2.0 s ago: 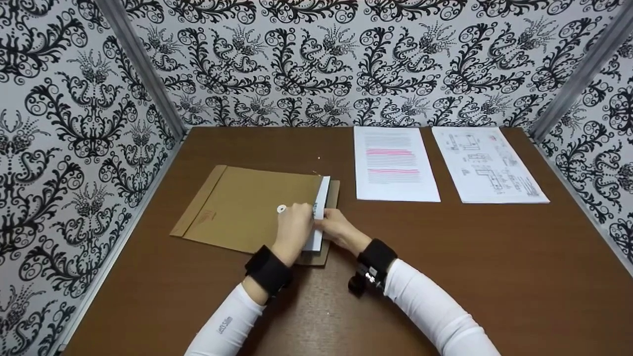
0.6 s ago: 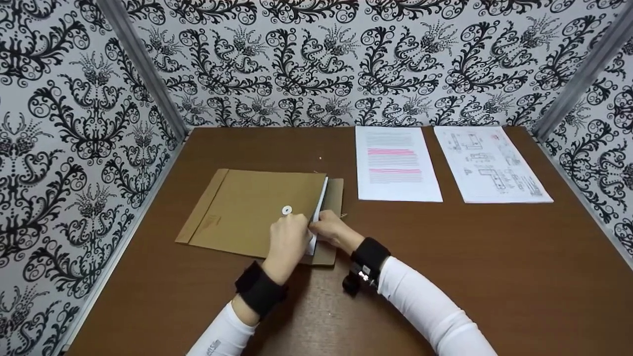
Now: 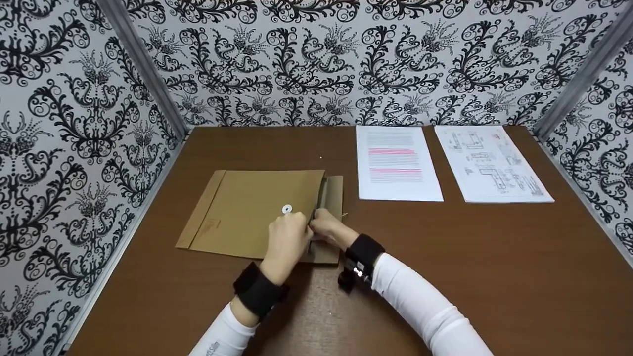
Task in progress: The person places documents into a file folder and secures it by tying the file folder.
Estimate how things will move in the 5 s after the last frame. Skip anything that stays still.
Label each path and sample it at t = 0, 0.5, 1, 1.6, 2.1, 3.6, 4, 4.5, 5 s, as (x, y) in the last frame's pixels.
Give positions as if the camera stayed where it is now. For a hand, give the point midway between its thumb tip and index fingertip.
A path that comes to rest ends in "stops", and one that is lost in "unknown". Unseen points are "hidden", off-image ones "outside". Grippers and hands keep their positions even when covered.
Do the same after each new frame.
left hand: (302, 232) (301, 230) (301, 228) (307, 229) (314, 232) (376, 240) (386, 239) (386, 236) (380, 237)
right hand: (313, 228) (304, 227) (306, 225) (321, 215) (336, 212) (403, 194) (413, 193) (414, 195) (415, 199)

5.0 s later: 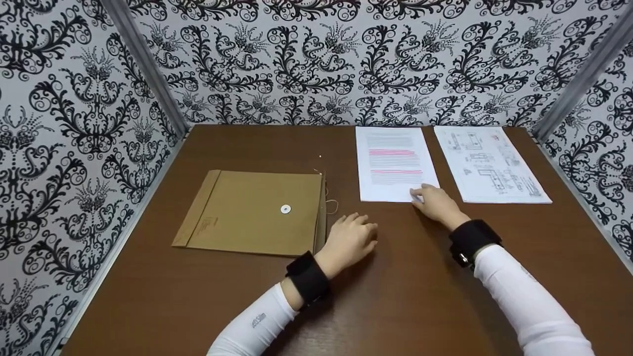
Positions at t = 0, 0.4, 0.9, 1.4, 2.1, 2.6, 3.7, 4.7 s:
text document with pink highlights: (397, 163) (397, 168) (397, 176) (398, 186) (400, 198) (399, 199) (400, 210) (402, 211)
left hand: (378, 236) (377, 238) (373, 236) (373, 234) (375, 233) (374, 235) (372, 248) (371, 251)
right hand: (413, 198) (419, 205) (423, 216) (427, 230) (429, 246) (428, 242) (443, 215) (449, 216)

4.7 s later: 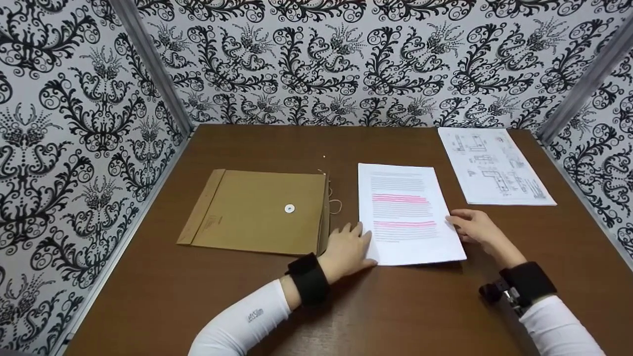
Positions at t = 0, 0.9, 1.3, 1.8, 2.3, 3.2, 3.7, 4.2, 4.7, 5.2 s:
text document with pink highlights: (405, 212) (406, 209) (407, 202) (413, 196) (414, 193) (400, 191) (390, 192) (382, 193) (375, 201) (377, 208)
left hand: (374, 251) (374, 250) (373, 249) (373, 244) (375, 235) (356, 212) (345, 207) (335, 206) (327, 210) (323, 214)
right hand: (452, 217) (442, 215) (445, 212) (450, 210) (452, 209) (435, 206) (427, 204) (424, 200) (430, 192) (438, 189)

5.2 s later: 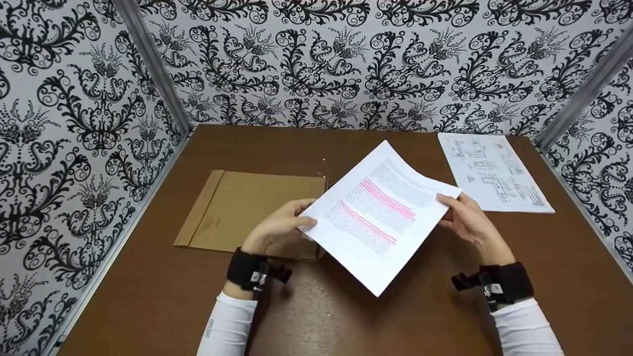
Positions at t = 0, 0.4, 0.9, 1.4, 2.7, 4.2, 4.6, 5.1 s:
text document with pink highlights: (377, 213) (376, 217) (377, 220) (377, 220) (383, 199) (377, 218) stops
left hand: (323, 217) (320, 218) (319, 220) (320, 219) (337, 206) (326, 207) stops
right hand: (438, 195) (437, 197) (432, 203) (432, 205) (448, 192) (431, 207) (426, 213) (423, 217)

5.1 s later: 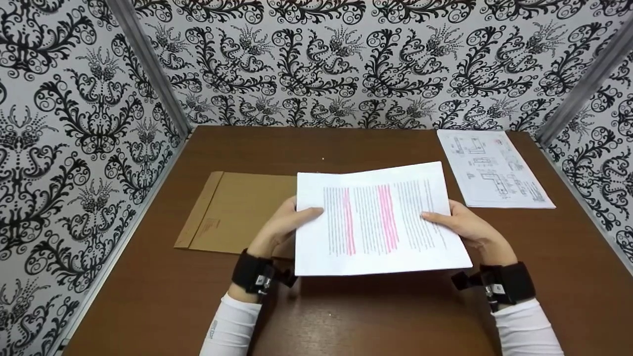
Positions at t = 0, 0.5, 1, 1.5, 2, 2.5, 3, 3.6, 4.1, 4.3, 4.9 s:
text document with pink highlights: (377, 219) (380, 215) (380, 213) (384, 215) (391, 215) (393, 217) (393, 217) (391, 214) stops
left hand: (325, 210) (317, 203) (311, 207) (316, 213) (323, 217) (322, 221) (322, 227) (320, 234) (318, 228) stops

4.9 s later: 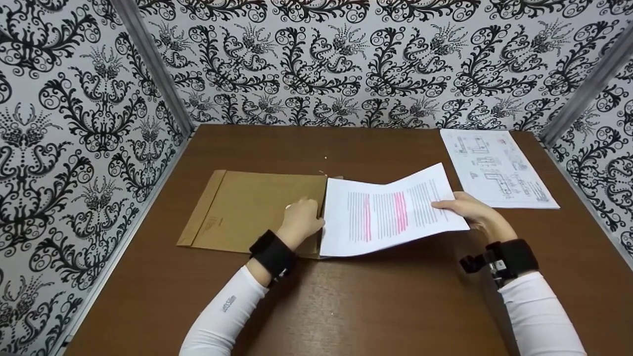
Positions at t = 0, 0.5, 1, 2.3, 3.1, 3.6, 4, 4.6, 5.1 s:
text document with pink highlights: (392, 214) (392, 212) (390, 213) (386, 204) (386, 201) (384, 203) (376, 203) (360, 205) (349, 206)
right hand: (430, 208) (430, 208) (429, 206) (426, 202) (425, 203) (424, 205) (414, 206) (393, 207) (377, 207)

